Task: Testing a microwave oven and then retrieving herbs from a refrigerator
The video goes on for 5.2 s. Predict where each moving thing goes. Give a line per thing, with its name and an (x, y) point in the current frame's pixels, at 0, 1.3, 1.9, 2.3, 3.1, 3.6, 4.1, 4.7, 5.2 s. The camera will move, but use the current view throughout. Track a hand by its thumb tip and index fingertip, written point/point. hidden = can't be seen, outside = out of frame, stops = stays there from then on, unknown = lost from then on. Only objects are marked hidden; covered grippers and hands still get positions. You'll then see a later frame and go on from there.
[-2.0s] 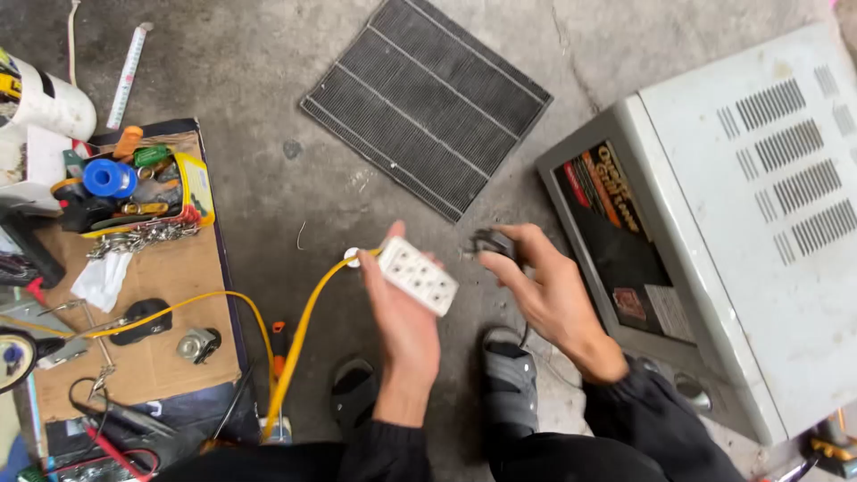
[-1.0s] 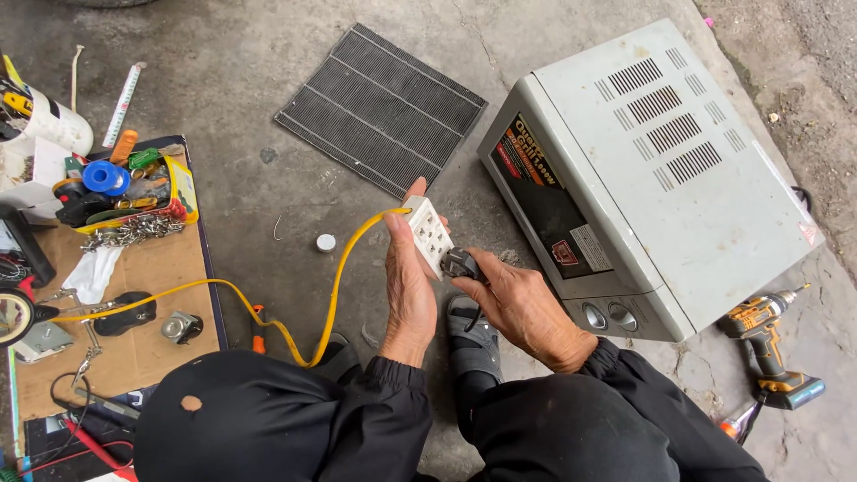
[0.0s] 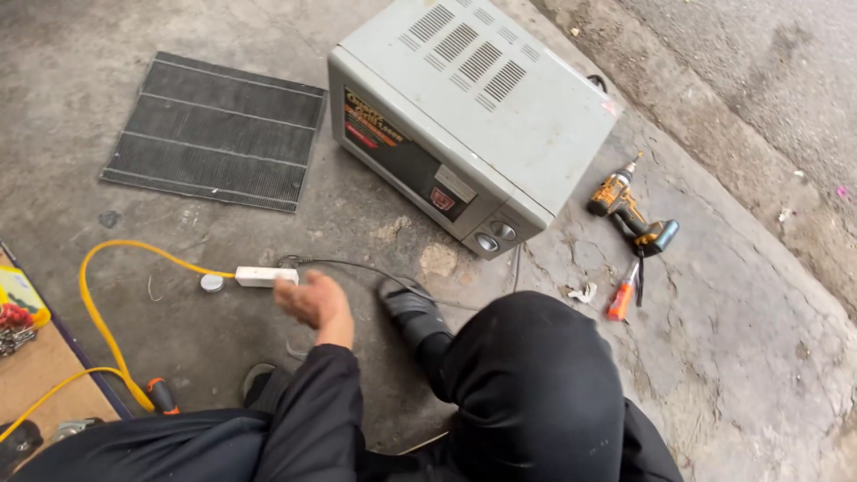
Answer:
gray microwave oven: (469, 120) (469, 120) (475, 115) (448, 79) stops
silver microwave timer knob: (487, 242) (485, 248) (486, 256) (441, 220) (444, 212) (441, 212) stops
left hand: (308, 274)/(277, 279) (491, 253)/(486, 261) (489, 268)/(487, 264) (443, 225)/(441, 232) (447, 223)/(446, 226) (445, 222)/(445, 220) (447, 217)/(443, 218) (442, 218)/(438, 220) (441, 221)/(434, 215)
right hand: (493, 282)/(499, 277) (546, 302)/(538, 305) (553, 178)/(549, 182) (506, 146)/(494, 149) (524, 193)/(528, 137) (504, 207)/(513, 150) (486, 213)/(497, 160) (494, 221)/(497, 163) (498, 223)/(499, 165)

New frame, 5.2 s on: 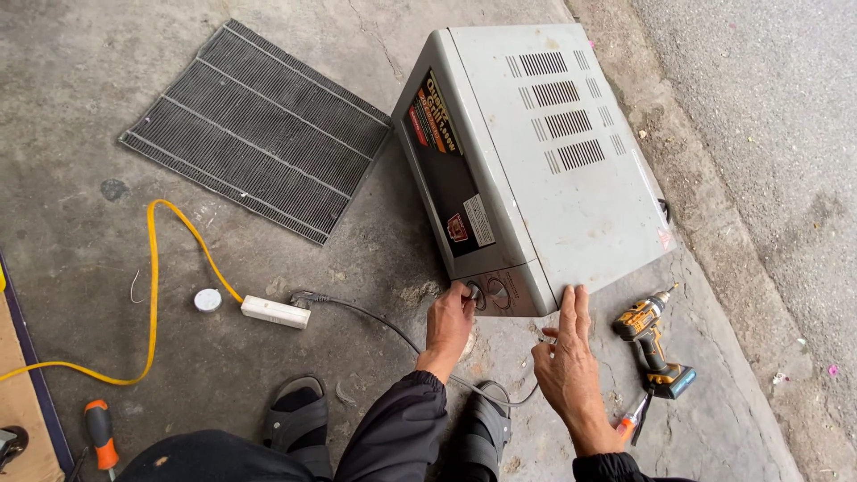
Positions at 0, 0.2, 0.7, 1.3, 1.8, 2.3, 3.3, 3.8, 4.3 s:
left hand: (473, 304)/(469, 296) (474, 303)/(470, 298) (477, 298)/(474, 292) (476, 296)/(474, 292) (475, 298)/(475, 299) (479, 299)/(478, 294) (446, 260)/(443, 254) (436, 174)/(423, 181) (443, 177)/(425, 183)

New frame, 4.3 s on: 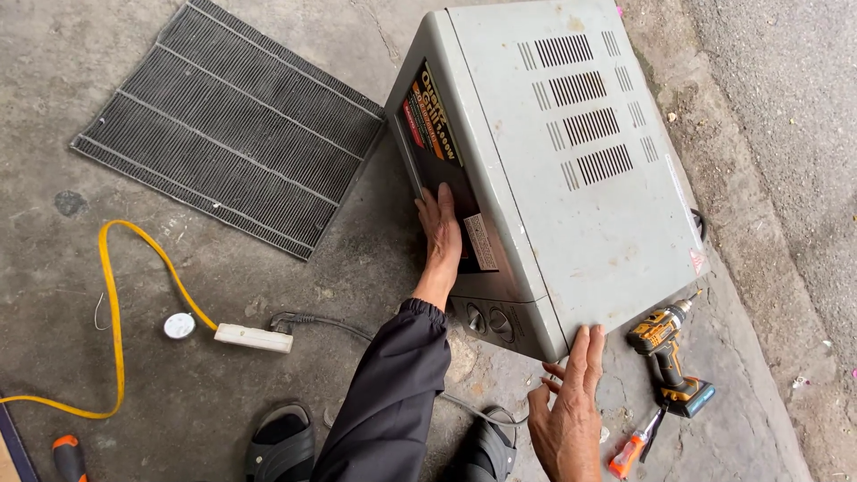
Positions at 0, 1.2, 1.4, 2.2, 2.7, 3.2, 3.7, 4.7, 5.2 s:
silver microwave timer knob: (475, 319) (475, 319) (473, 319) (453, 313) (470, 323) (475, 333) (472, 327) stops
left hand: (439, 190)/(422, 189) (444, 318)/(439, 305) (456, 326)/(456, 304) (442, 306)/(435, 292) (468, 322)/(458, 309) (475, 331)/(471, 325) (478, 331)/(470, 313) stops
right hand: (547, 391)/(582, 329) (735, 337)/(745, 272) (661, 353)/(657, 297) (659, 368)/(639, 320) (600, 331)/(607, 268) (578, 316)/(580, 268) (580, 324)/(579, 273) stops

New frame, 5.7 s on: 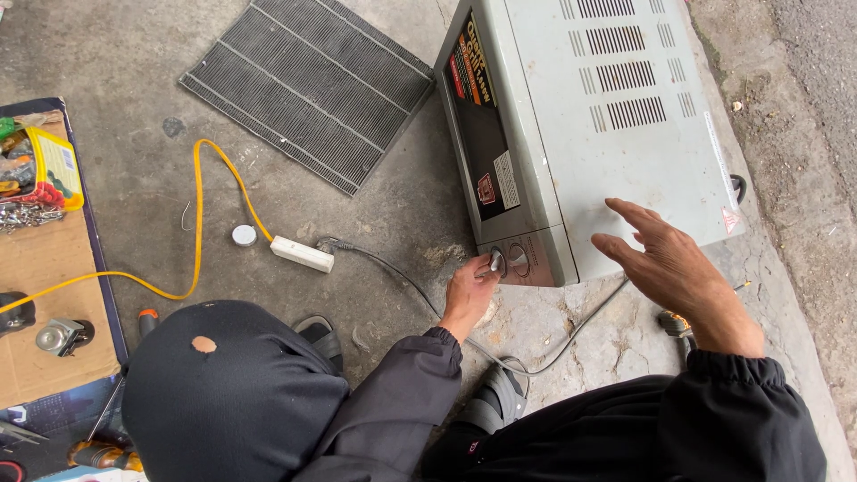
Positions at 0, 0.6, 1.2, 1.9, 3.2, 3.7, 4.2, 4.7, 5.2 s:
left hand: (502, 270)/(498, 256) (503, 271)/(498, 257) (500, 263)/(492, 259) (499, 261)/(493, 263) (497, 269)/(494, 261) (448, 252)/(439, 237) (320, 277)/(430, 252) (395, 282)/(413, 290) (437, 305)/(428, 281)
right hand: (599, 239)/(603, 203) (602, 240)/(605, 204) (597, 239)/(603, 206) (591, 240)/(595, 209) (582, 232)/(595, 202) (583, 230)/(579, 248) (473, 265)/(452, 269) (457, 304)/(444, 315) (469, 321)/(478, 302)

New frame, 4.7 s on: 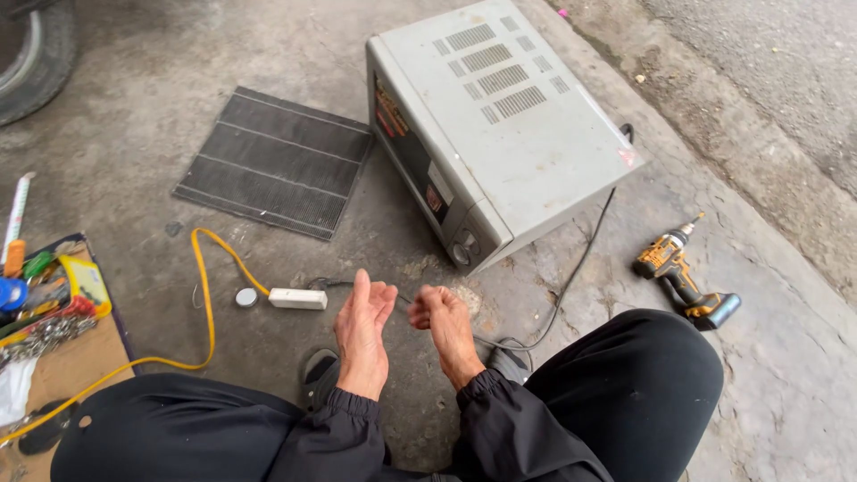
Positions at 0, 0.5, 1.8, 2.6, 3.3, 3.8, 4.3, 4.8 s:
left hand: (360, 274)/(381, 283) (403, 288)/(396, 276) (437, 275)/(445, 282) (463, 263)/(460, 265) (470, 266)/(466, 268) stops
right hand: (424, 287)/(418, 301) (441, 301)/(450, 287) (487, 278)/(476, 274) (527, 219)/(527, 222) (518, 221)/(520, 230) stops

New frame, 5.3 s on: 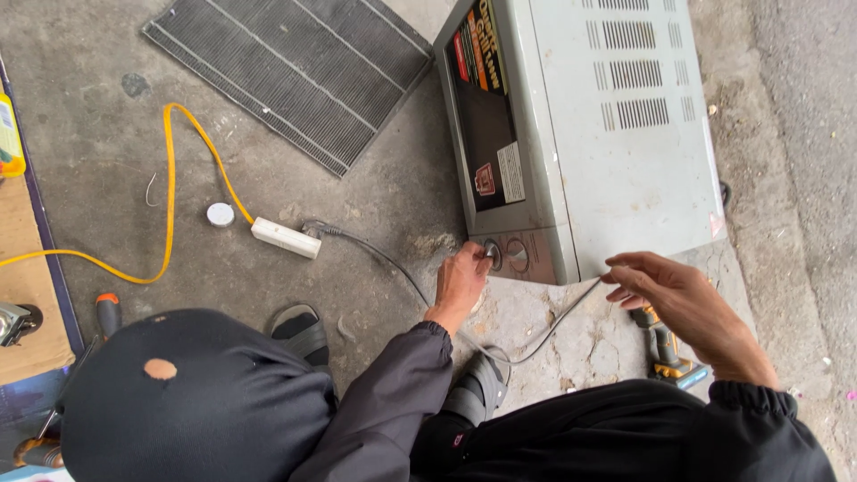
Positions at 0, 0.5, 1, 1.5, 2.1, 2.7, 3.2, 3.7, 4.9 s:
microwave door with dark window and stickers: (482, 107) (482, 107) (482, 107) (482, 107) (482, 107) (482, 107) (482, 107) (482, 107) (461, 106)
left hand: (486, 261)/(484, 258) (493, 262)/(492, 259) (499, 259)/(493, 257) (500, 258)/(497, 264) (489, 262)/(492, 260) (479, 275)/(474, 248) (455, 266)/(442, 236) (473, 269)/(453, 239) (411, 229)/(422, 231)
right hand: (613, 271)/(601, 269) (617, 254)/(603, 270) (617, 243)/(616, 276) (615, 241)/(615, 276) (625, 242)/(618, 236) (650, 279)/(675, 218) (678, 324)/(683, 274) (675, 323)/(669, 289) (638, 299)/(636, 265)

